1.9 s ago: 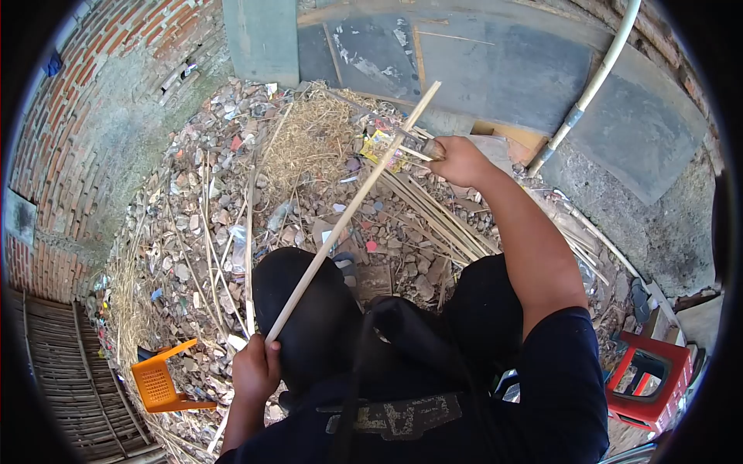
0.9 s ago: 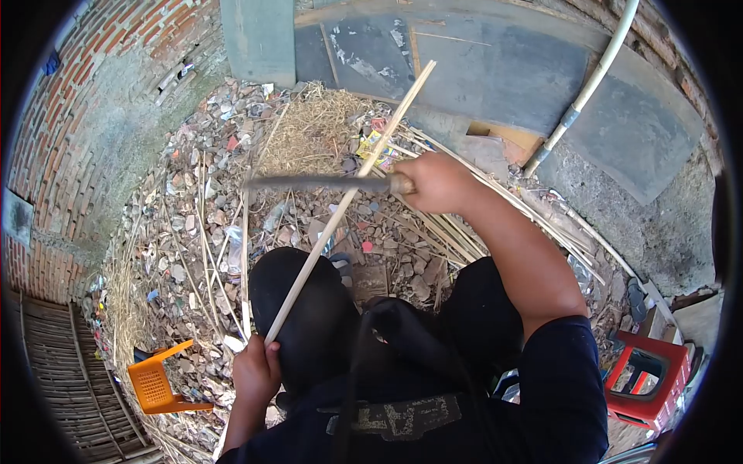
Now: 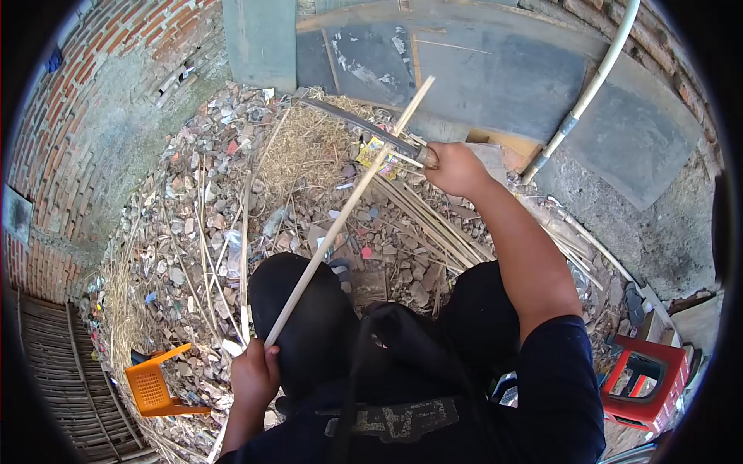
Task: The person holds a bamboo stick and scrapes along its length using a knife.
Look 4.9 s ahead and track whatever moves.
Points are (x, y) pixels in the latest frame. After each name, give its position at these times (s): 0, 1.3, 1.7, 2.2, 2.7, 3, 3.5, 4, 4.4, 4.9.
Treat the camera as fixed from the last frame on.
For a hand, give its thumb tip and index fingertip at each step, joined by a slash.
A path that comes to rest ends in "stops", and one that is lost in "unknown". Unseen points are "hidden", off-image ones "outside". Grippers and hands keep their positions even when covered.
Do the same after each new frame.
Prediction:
long bamboo stick: (345, 213) (346, 231) (341, 234) (344, 241) (334, 243) (337, 234) (343, 225) (356, 223) stops
long knife with wooden handle: (374, 130) (383, 147) (398, 140) (399, 143) (399, 146) (368, 179) (378, 168) (378, 166) (405, 133) (400, 140)
left hand: (275, 347)/(263, 353) (265, 355)/(256, 359) (263, 362)/(254, 363) (265, 368)/(258, 370) (246, 367)/(240, 370) (260, 366)/(257, 366) (264, 357)/(263, 362) (266, 343)/(265, 353) stops
right hand: (432, 172)/(430, 162) (444, 169)/(444, 157) (450, 170)/(448, 162) (453, 171)/(447, 159) (450, 170)/(447, 159) (436, 181)/(432, 171) (447, 178)/(441, 166) (445, 171)/(442, 161) (465, 159)/(460, 147) (462, 161)/(458, 147)

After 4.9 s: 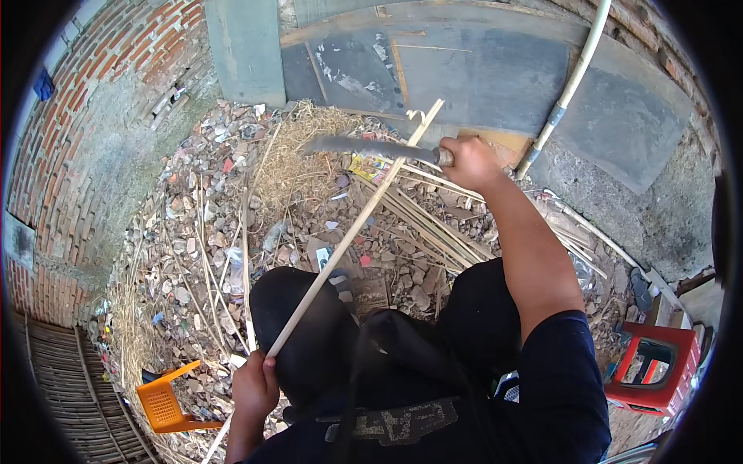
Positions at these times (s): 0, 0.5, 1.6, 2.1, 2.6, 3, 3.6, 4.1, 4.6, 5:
long knife with wooden handle: (384, 148) (374, 164) (419, 101) (425, 104) (439, 90) (428, 110) (434, 100) (442, 101) (501, 88) (470, 86)
left hand: (269, 359)/(266, 363) (263, 367)/(261, 371) (264, 365)/(261, 369) (263, 364)/(261, 366) (265, 362)/(263, 363) (262, 360)/(262, 363) (263, 358)/(262, 362) (267, 360)/(264, 365) (261, 361)/(259, 363) (248, 357)/(245, 362)
right hand: (447, 163)/(443, 149) (440, 169)/(435, 157) (458, 142)/(462, 132) (459, 147)/(461, 135) (467, 138)/(470, 128) (457, 143)/(457, 132) (459, 146)/(464, 135) (462, 142)/(469, 132) (474, 108)/(473, 124) (451, 116)/(460, 133)

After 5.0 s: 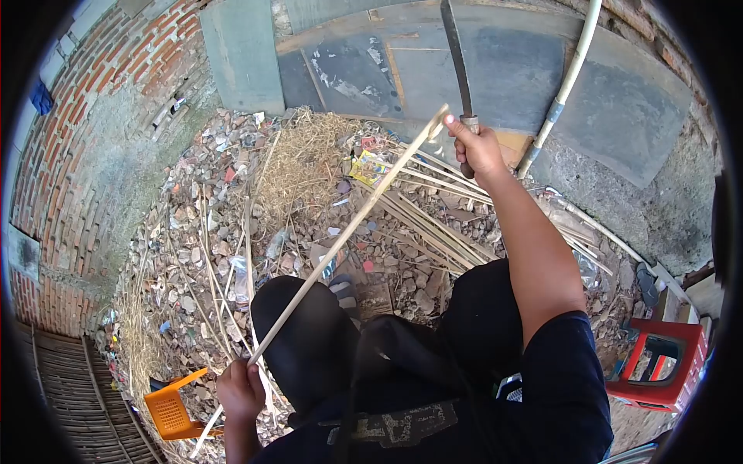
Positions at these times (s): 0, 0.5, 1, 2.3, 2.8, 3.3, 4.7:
long bamboo stick: (345, 237) (346, 238) (346, 236) (292, 223) (324, 226) (334, 225) (341, 242)
long knife with wooden handle: (463, 87) (467, 88) (472, 88) (480, 94) (366, 128) (337, 187) (338, 214)
left hand: (251, 366)/(248, 370) (249, 363)/(248, 367) (250, 364)/(248, 367) (237, 365)/(240, 373) (258, 378)/(258, 382) (271, 365)/(269, 363) (275, 362)/(270, 372)
right hand: (445, 119)/(455, 136) (445, 123)/(449, 132) (449, 128)/(449, 128) (470, 130)/(478, 132) (409, 166)/(420, 157) (407, 198)/(403, 181) (409, 208)/(407, 197)

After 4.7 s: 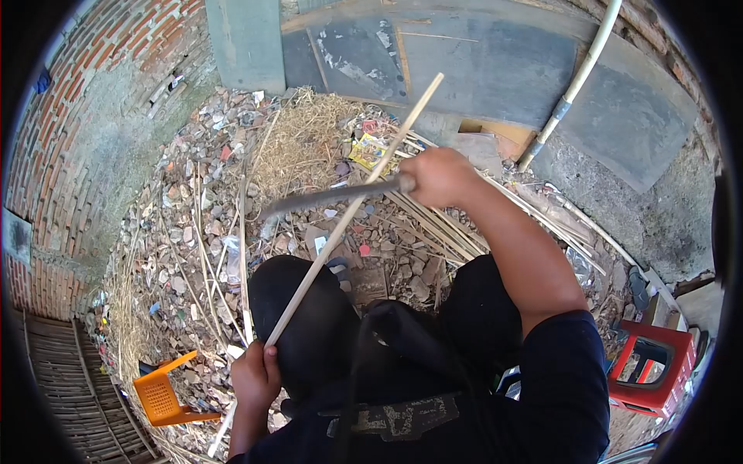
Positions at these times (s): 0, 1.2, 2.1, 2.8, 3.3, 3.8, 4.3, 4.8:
long bamboo stick: (344, 223) (346, 226) (339, 215) (334, 210) (334, 213) (340, 225) (344, 219) (339, 214)
long knife with wooden handle: (342, 194) (371, 146) (391, 129) (364, 135) (366, 139) (399, 128) (422, 120) (408, 108)
right hand: (416, 191)/(414, 180) (433, 169)/(430, 159) (431, 170)/(427, 157) (422, 170)/(419, 159) (421, 173)/(418, 162) (436, 161)/(436, 148) (447, 157)/(448, 147) (432, 157)/(433, 148)

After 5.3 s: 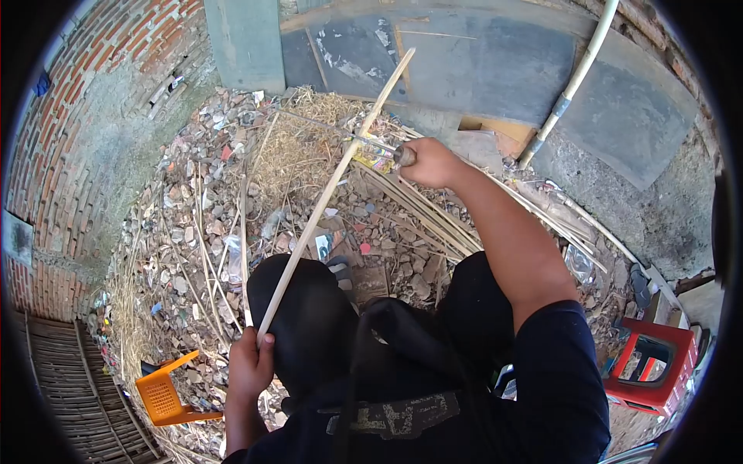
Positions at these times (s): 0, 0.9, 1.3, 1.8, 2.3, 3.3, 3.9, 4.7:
long bamboo stick: (325, 197) (324, 206) (332, 209) (341, 207) (342, 204) (340, 207) (338, 203) (341, 215)
long knife with wooden handle: (354, 136) (366, 147) (331, 197) (378, 150) (374, 149) (384, 138) (410, 97) (361, 172)
right hand: (403, 175)/(403, 166) (407, 175)/(403, 162) (403, 194)/(396, 187) (421, 170)/(419, 160) (421, 174)/(417, 163) (424, 166)/(421, 156) (435, 156)/(437, 147) (428, 184)/(425, 168)

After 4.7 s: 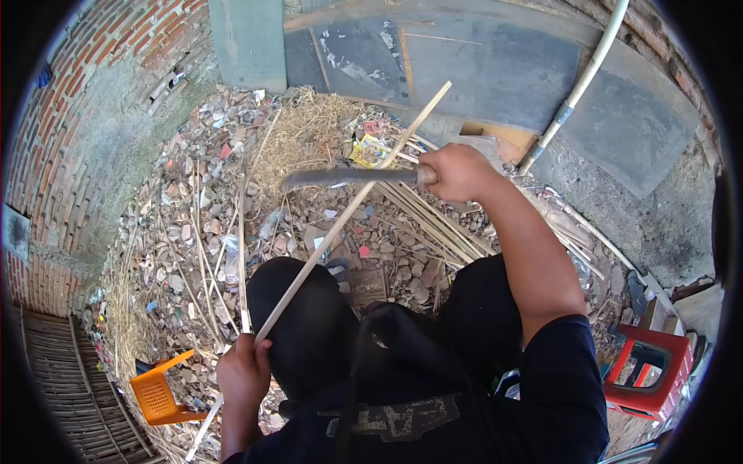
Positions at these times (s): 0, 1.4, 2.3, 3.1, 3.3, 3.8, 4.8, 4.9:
long bamboo stick: (344, 218) (352, 208) (338, 205) (333, 213) (356, 228) (350, 216) (349, 216) (343, 220)
long knife with wooden handle: (365, 175) (343, 201) (335, 205) (374, 140) (348, 212) (351, 187) (354, 183) (403, 130)
left hand: (264, 341)/(254, 346) (266, 341)/(259, 349) (264, 341)/(257, 353) (260, 344)/(254, 360) (267, 352)/(263, 366) stops
right hand: (432, 189)/(429, 173) (413, 201)/(410, 189) (407, 198)/(407, 184) (426, 172)/(421, 164) (421, 201)/(415, 193) (419, 193)/(416, 183) (423, 179)/(417, 171) (433, 169)/(429, 159)

